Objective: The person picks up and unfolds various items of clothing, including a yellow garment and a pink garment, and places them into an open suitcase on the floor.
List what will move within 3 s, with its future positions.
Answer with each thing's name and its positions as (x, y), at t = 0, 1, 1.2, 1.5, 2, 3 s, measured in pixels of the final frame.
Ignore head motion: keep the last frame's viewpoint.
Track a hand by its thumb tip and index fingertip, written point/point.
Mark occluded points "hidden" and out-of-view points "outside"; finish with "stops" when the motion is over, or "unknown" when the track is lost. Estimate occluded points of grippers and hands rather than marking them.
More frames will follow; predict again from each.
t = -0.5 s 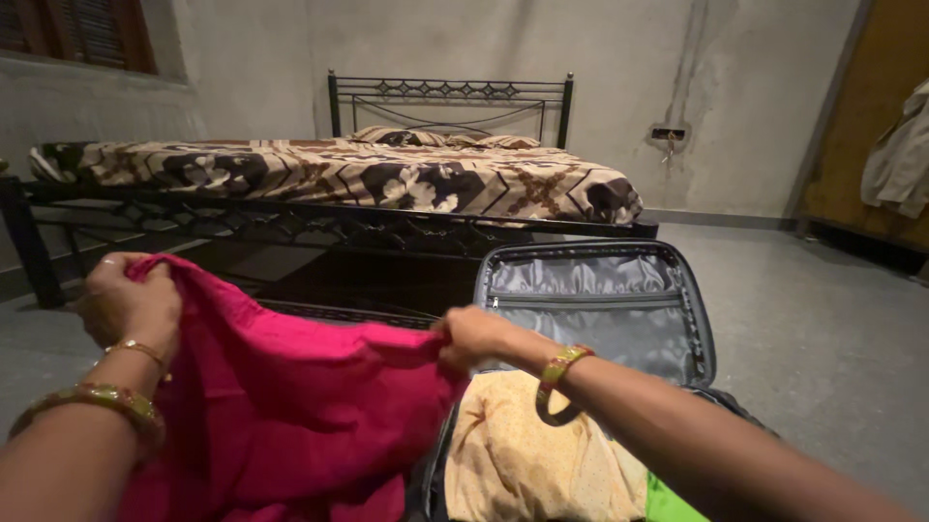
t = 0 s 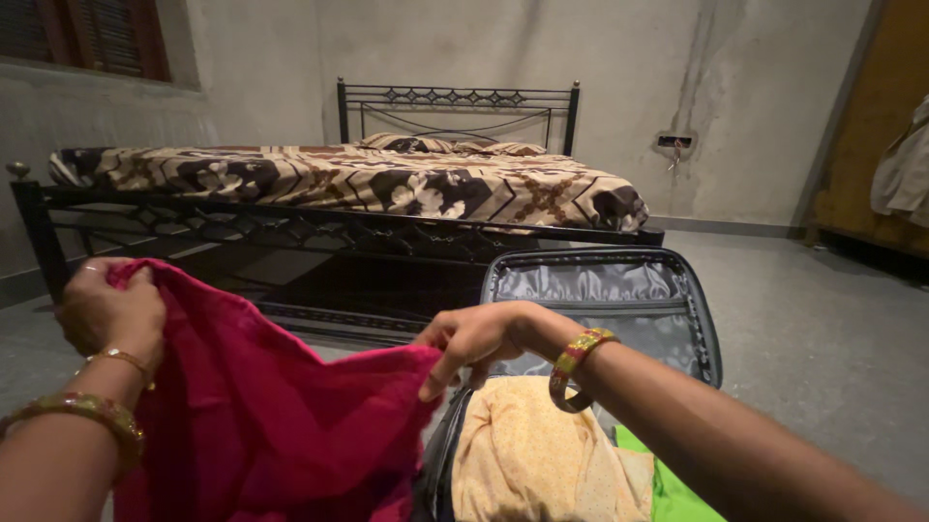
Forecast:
pink garment: (269, 421) (318, 389) (317, 395) (279, 432) (274, 429) (286, 424)
left hand: (149, 272)/(136, 273) (183, 272)/(177, 273) (159, 283)/(152, 279) (161, 294)/(149, 290) (147, 280)/(139, 271) (134, 310)/(122, 299)
right hand: (423, 390)/(420, 382) (496, 335)/(490, 324) (501, 359)/(494, 341) (512, 463)/(508, 449) (478, 461)/(451, 467) (456, 371)/(446, 363)

